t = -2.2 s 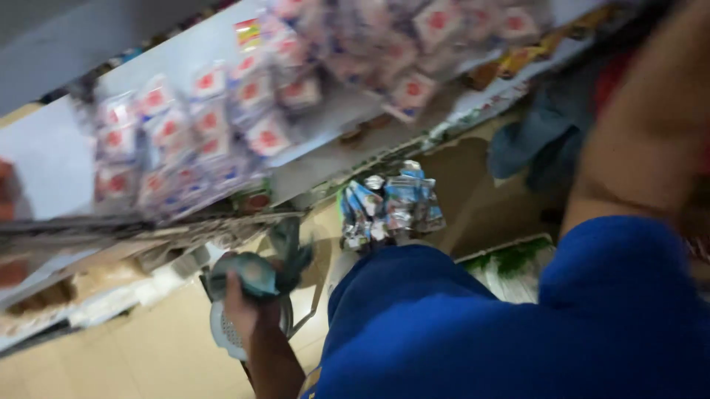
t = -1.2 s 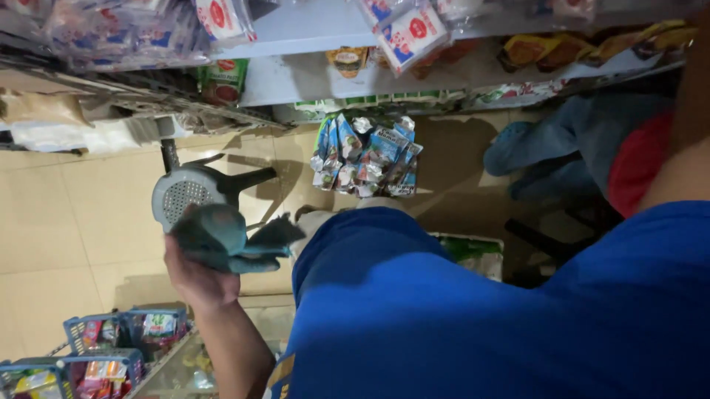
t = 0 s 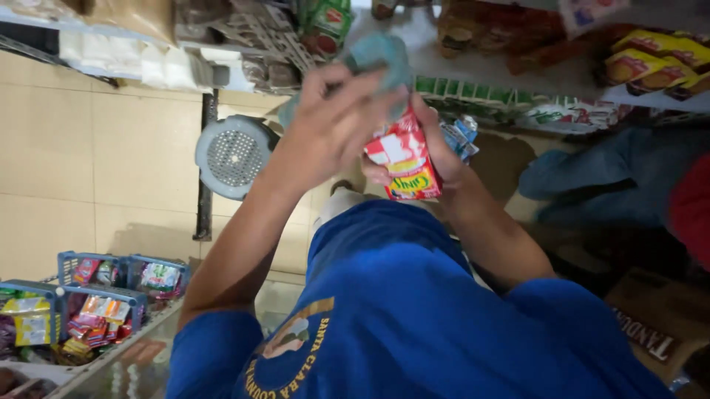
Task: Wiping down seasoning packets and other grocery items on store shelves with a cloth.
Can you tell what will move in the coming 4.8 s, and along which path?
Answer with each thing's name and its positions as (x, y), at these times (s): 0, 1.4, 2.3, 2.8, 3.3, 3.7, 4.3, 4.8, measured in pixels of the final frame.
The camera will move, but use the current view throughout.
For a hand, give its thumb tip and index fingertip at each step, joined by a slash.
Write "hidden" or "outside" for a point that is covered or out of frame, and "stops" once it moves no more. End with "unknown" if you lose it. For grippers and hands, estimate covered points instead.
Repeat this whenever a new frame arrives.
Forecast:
teal cleaning cloth: (372, 67) (229, 153) (473, 122) (464, 109) (504, 101) (480, 97) (427, 120) (361, 119)
bunch of red Ginisa seasoning packets: (404, 155) (333, 135) (462, 103) (489, 112) (518, 98) (502, 96) (523, 88) (473, 117)
left hand: (384, 116)/(400, 92) (240, 154)/(248, 141) (462, 128)/(485, 99) (449, 129)/(471, 112) (499, 154)/(519, 118) (474, 141)/(496, 113) (436, 126)/(420, 66) (351, 129)/(378, 91)
right hand: (420, 98)/(368, 117) (356, 122)/(320, 99) (490, 97)/(438, 83) (514, 101)/(474, 77) (565, 84)/(508, 53) (536, 74)/(485, 61) (570, 74)/(530, 45) (514, 109)/(461, 80)

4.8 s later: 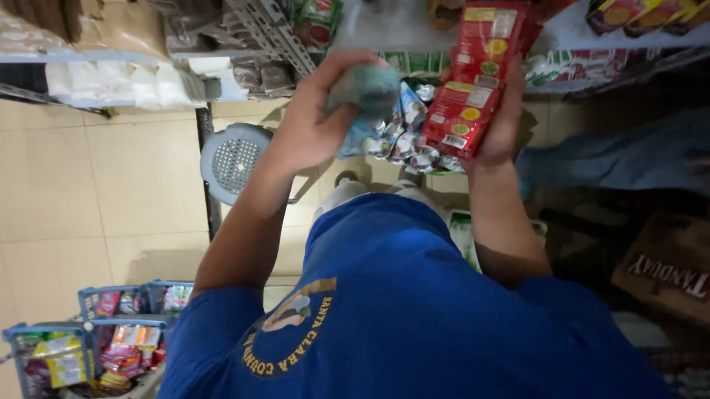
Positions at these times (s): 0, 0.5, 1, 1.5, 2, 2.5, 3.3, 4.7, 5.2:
teal cleaning cloth: (364, 100) (372, 133) (319, 116) (310, 62) (379, 52) (493, 71) (560, 74) (540, 96) (489, 85)
bunch of red Ginisa seasoning packets: (475, 83) (379, 93) (326, 101) (363, 135) (431, 139) (505, 80) (548, 53) (535, 62) (472, 80)
left hand: (355, 113)/(377, 67) (369, 136)/(370, 121) (331, 124)/(331, 92) (339, 75)/(340, 54) (407, 48)/(406, 14) (504, 90)/(522, 62) (561, 88)/(586, 57) (531, 119)/(557, 99) (494, 98)/(512, 88)
right hand: (517, 68)/(459, 49) (412, 86)/(381, 60) (354, 87)/(324, 66) (391, 102)/(340, 94) (463, 109)/(410, 96) (546, 45)/(496, 36) (601, 29)/(530, 15) (599, 24)/(524, 12) (524, 39)/(462, 50)

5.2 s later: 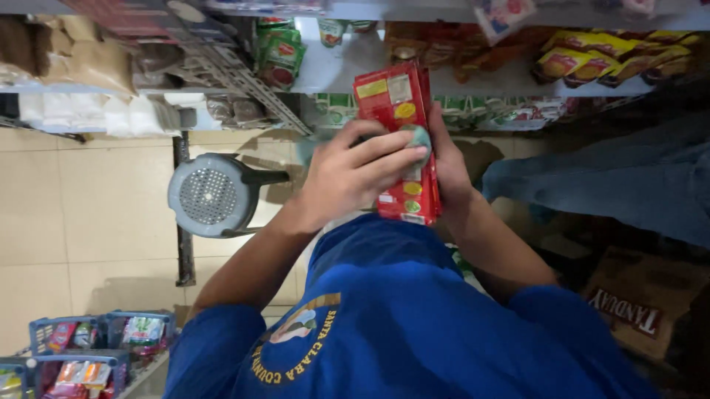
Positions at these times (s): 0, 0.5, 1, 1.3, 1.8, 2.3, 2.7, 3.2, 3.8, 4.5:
teal cleaning cloth: (402, 149) (227, 127) (182, 140) (187, 135) (279, 147) (430, 112) (482, 149) (461, 138) (487, 155) (414, 118)
bunch of red Ginisa seasoning packets: (399, 139) (322, 184) (274, 168) (272, 156) (346, 138) (479, 113) (500, 117) (492, 113) (455, 128) (435, 172)
left hand: (407, 160)/(421, 152) (241, 118)/(233, 99) (197, 169)/(204, 163) (195, 175)/(213, 164) (259, 147)/(263, 125) (433, 132)/(447, 111) (499, 152)/(518, 116) (473, 130)/(486, 100) (478, 165)/(504, 136) (414, 103)/(432, 79)
right hand: (441, 106)/(389, 113) (350, 153)/(312, 152) (308, 147)/(270, 133) (302, 142)/(266, 119) (381, 119)/(339, 94) (533, 90)/(485, 66) (529, 105)/(482, 87) (528, 87)/(481, 75) (491, 103)/(449, 93) (453, 130)/(410, 128)

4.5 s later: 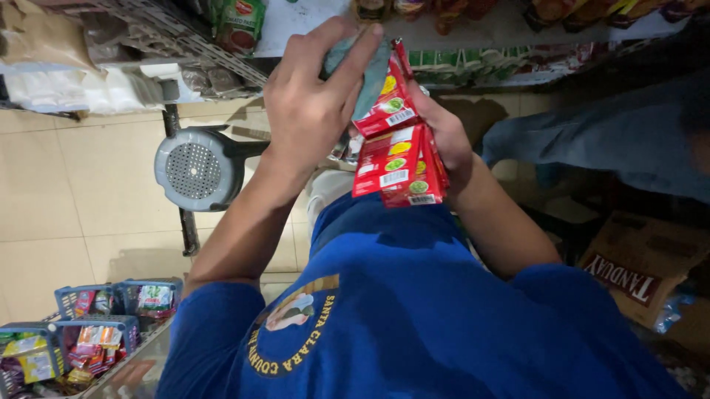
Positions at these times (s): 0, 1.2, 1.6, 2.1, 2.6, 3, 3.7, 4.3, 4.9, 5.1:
teal cleaning cloth: (362, 73) (396, 129) (416, 114) (391, 131) (244, 96) (245, 62) (194, 120) (302, 102) (366, 152) (382, 135)
bunch of red Ginisa seasoning packets: (397, 133) (424, 87) (426, 73) (410, 74) (350, 157) (317, 152) (258, 102) (344, 92) (385, 79) (388, 62)
left hand: (362, 57)/(376, 25) (390, 119)/(417, 82) (442, 148)/(444, 87) (394, 156)/(408, 116) (324, 105)/(324, 74) (274, 86)/(254, 63) (213, 136)/(195, 99) (315, 73)/(306, 47) (374, 107)/(388, 99) (367, 90)/(377, 73)
right hand: (414, 86)/(369, 87) (446, 60)/(396, 46) (460, 44)/(382, 39) (467, 28)/(395, 8) (364, 114)/(348, 114) (334, 121)/(319, 125) (296, 80)/(285, 21) (386, 66)/(382, 26) (411, 43)/(388, 19) (486, 57)/(492, 45)

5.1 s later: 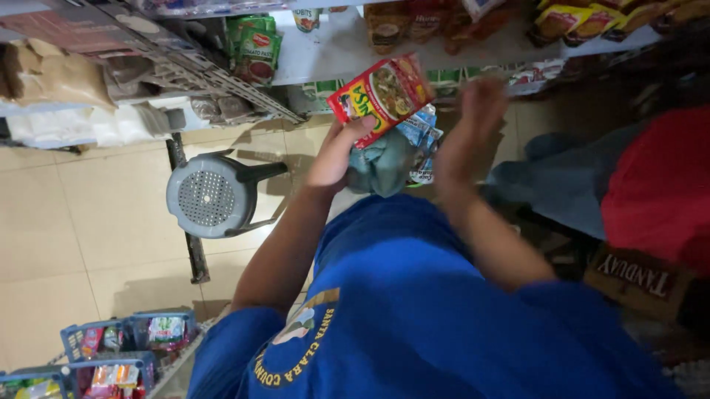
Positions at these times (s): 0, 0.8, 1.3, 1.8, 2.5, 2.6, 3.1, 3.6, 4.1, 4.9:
teal cleaning cloth: (380, 164) (418, 185) (419, 187) (403, 189) (341, 185) (338, 186) (253, 189) (274, 125) (308, 127) (394, 121)
bunch of red Ginisa seasoning packets: (382, 98) (449, 88) (459, 81) (445, 82) (404, 90) (399, 92) (342, 136) (287, 197) (321, 200) (398, 165)
left hand: (364, 124)/(372, 107) (404, 139)/(419, 125) (416, 129)/(424, 115) (398, 132)/(415, 132) (339, 132)/(367, 121) (334, 136)/(359, 125) (245, 177)/(263, 138) (274, 145)/(284, 130) (302, 151)/(311, 138) (376, 164)/(399, 149)
right hand: (472, 92)/(477, 79) (480, 60)/(465, 16) (457, 74)/(465, 39) (421, 90)/(412, 47) (405, 77)/(354, 53) (397, 80)/(346, 58) (324, 148)/(312, 85) (285, 219)/(259, 193) (327, 218)/(288, 199) (404, 174)/(384, 153)

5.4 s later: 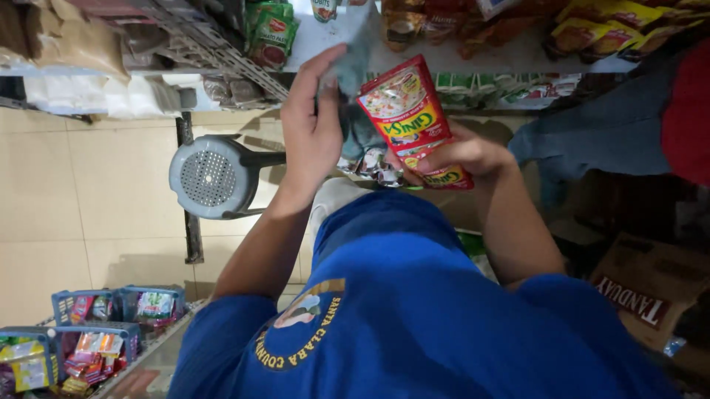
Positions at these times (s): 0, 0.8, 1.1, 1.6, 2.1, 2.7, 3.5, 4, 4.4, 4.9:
teal cleaning cloth: (353, 94) (360, 138) (389, 138) (418, 149) (409, 131) (422, 107) (403, 108) (415, 111) (404, 119) (349, 106)
bunch of red Ginisa seasoning packets: (413, 124) (427, 97) (402, 112) (412, 99) (409, 80) (426, 68) (413, 86) (412, 94) (399, 98) (380, 111)
left hand: (331, 95)/(344, 51) (372, 141)/(395, 126) (411, 131)/(409, 105) (423, 152)/(432, 113) (388, 113)/(382, 87) (408, 122)/(407, 91) (397, 111)/(399, 84) (411, 116)/(425, 83) (395, 113)/(407, 87) (351, 108)/(346, 64)
right hand: (428, 172)/(396, 145) (429, 133)/(410, 101) (417, 146)/(399, 112) (436, 120)/(425, 119) (447, 82)/(394, 72) (463, 55)/(403, 38) (453, 61)/(408, 41) (451, 74)/(406, 61) (438, 81)/(390, 71) (419, 87)/(370, 81)

